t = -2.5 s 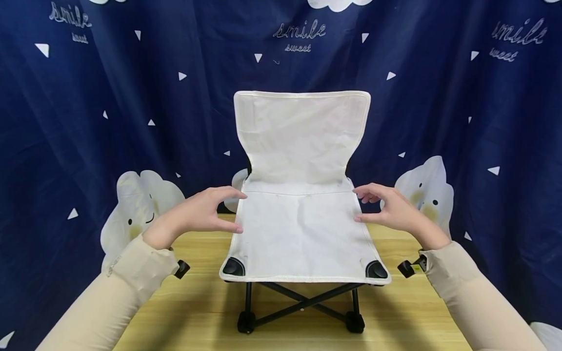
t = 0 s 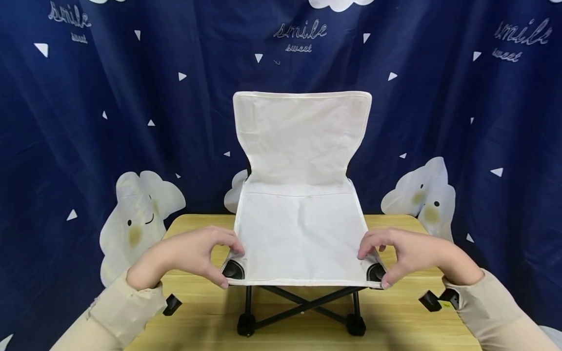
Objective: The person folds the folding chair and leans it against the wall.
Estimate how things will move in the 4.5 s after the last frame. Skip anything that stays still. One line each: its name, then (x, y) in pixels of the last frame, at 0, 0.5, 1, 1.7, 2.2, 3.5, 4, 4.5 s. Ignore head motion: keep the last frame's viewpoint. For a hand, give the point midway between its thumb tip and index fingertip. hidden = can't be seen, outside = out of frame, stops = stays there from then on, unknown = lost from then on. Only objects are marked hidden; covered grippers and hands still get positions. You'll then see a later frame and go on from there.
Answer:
left hand: (231, 275) (226, 281) (228, 281) (229, 276) (229, 268) (237, 243) (240, 234) (241, 233)
right hand: (371, 276) (375, 282) (376, 284) (371, 280) (366, 274) (356, 248) (351, 236) (351, 237)

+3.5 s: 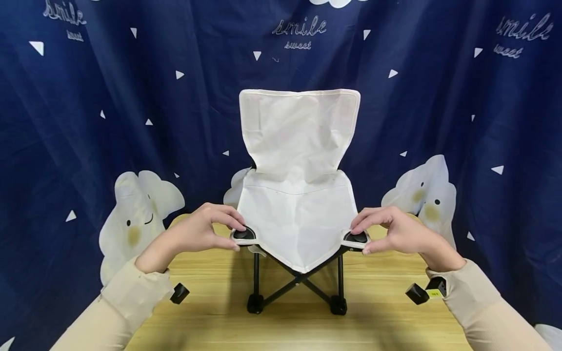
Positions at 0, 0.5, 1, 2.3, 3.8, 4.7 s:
left hand: (238, 242) (241, 233) (242, 232) (244, 235) (254, 218) (258, 209)
right hand: (358, 246) (352, 235) (353, 235) (353, 236) (344, 223) (335, 211)

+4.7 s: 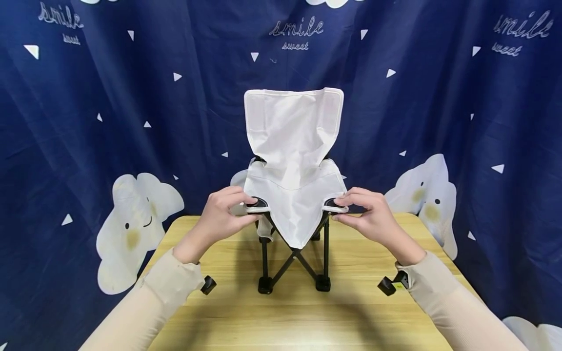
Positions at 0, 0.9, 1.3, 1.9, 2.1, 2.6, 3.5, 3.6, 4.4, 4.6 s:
left hand: (256, 211) (260, 206) (261, 204) (264, 201) (265, 200) (268, 198) (275, 196) stops
right hand: (333, 212) (327, 206) (326, 205) (323, 201) (322, 200) (319, 198) (316, 196) (317, 195) (309, 196) (306, 196)

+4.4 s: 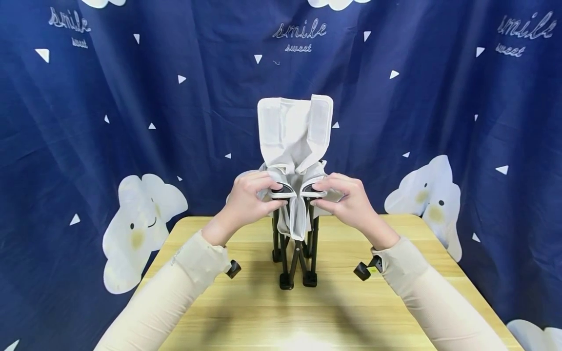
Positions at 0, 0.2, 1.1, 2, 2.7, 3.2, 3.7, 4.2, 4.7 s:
left hand: (282, 197) (281, 197) (280, 198) (281, 199) (279, 196) (271, 195) (263, 206) (266, 221) (272, 235)
right hand: (312, 197) (310, 197) (303, 199) (302, 201) (304, 196) (313, 195) (320, 204) (319, 215) (317, 225)

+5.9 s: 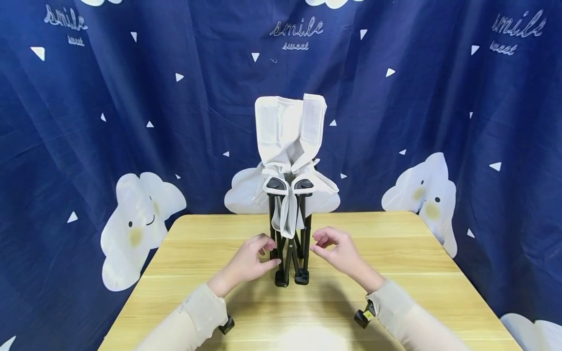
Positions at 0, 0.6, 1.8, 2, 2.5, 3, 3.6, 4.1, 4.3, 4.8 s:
left hand: (275, 257) (277, 263) (278, 265) (279, 266) (283, 268) (285, 267) (286, 266) (290, 261) (290, 258) (290, 254)
right hand: (311, 245) (309, 252) (307, 259) (307, 258) (304, 259) (303, 264) (302, 264) (305, 259) (305, 257) (305, 253)

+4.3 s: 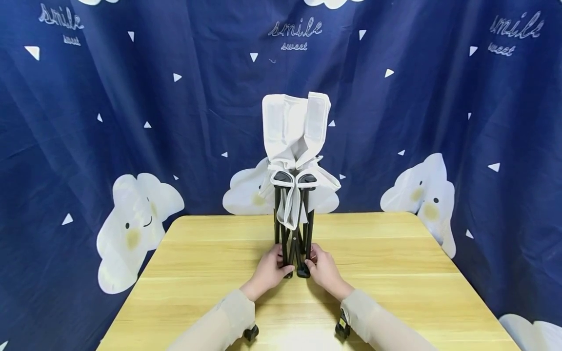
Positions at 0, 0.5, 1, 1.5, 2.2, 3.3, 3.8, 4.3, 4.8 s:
white folding chair with black legs: (295, 181) (295, 180) (294, 178) (295, 177) (295, 173) (294, 168) stops
left hand: (289, 260) (289, 256) (289, 253) (288, 250) (288, 244) (288, 237) (287, 238) (284, 234) (284, 224)
right hand: (304, 258) (304, 254) (304, 251) (304, 248) (304, 242) (303, 234) (303, 236) (305, 234) (306, 226)

